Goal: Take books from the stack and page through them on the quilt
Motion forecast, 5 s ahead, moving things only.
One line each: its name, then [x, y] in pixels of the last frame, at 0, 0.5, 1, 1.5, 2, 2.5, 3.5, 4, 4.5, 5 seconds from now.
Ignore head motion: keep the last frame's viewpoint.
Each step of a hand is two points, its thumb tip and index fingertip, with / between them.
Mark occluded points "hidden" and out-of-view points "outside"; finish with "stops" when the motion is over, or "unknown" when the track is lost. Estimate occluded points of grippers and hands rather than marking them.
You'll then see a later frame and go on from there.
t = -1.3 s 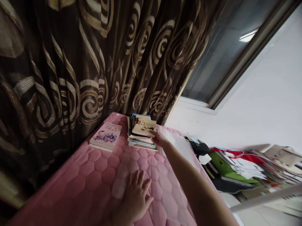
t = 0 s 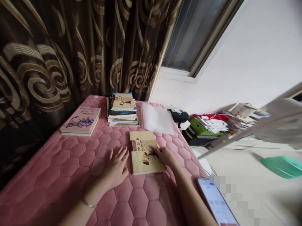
clear plastic book cover: [127, 164] [129, 164] [129, 164] [128, 164] [128, 166] [128, 165] [129, 163] [128, 165] [128, 164] [121, 163]
left hand: [124, 167]/[129, 152] [134, 177]/[132, 158] [135, 177]/[134, 160] [134, 177]/[134, 160] [135, 179]/[135, 158] [135, 178]/[135, 159] [134, 176]/[137, 155] [134, 176]/[137, 156] [135, 175]/[137, 156] [139, 156]/[140, 145]
right hand: [153, 146]/[158, 156] [155, 149]/[159, 159] [156, 150]/[159, 158] [156, 151]/[159, 158] [156, 151]/[158, 158] [156, 151]/[158, 158] [158, 149]/[161, 156] [157, 147]/[158, 146] [155, 147]/[155, 146] [155, 148]/[155, 146]

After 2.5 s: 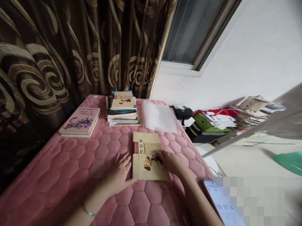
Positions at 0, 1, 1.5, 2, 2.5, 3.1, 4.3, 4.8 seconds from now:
yellow illustrated paperback book: [149, 156] [149, 155] [150, 155] [149, 154] [149, 155] [149, 154] [139, 169] [129, 165]
clear plastic book cover: [129, 166] [129, 165] [129, 166] [128, 166] [121, 165] [121, 165] [123, 143] [130, 138]
left hand: [136, 180]/[135, 160] [134, 178]/[138, 156] [135, 178]/[137, 157] [135, 178]/[137, 157] [139, 157]/[141, 146] [138, 158]/[140, 145] [116, 125]/[115, 125] [131, 119]/[128, 116]
right hand: [158, 152]/[160, 158] [160, 149]/[163, 156] [159, 147]/[160, 145] [157, 147]/[157, 146] [156, 148]/[157, 145] [156, 149]/[158, 146] [148, 173]/[149, 172] [135, 180]/[134, 183]

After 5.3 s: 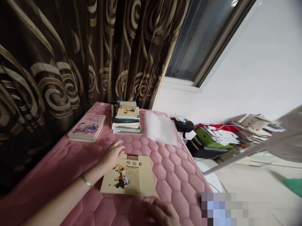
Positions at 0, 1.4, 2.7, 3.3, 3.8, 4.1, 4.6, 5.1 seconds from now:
clear plastic book cover: [132, 148] [132, 148] [133, 143] [130, 143] [132, 140] stops
left hand: [122, 150]/[125, 148] [116, 188]/[125, 173] [120, 139]/[116, 140] [117, 148]/[114, 142] stops
right hand: [148, 200]/[143, 203] [142, 191]/[135, 182] [124, 167]/[118, 155] [125, 167]/[118, 156] [128, 164]/[123, 156] [144, 151]/[152, 141] [144, 151]/[145, 151] [144, 151]/[145, 151]

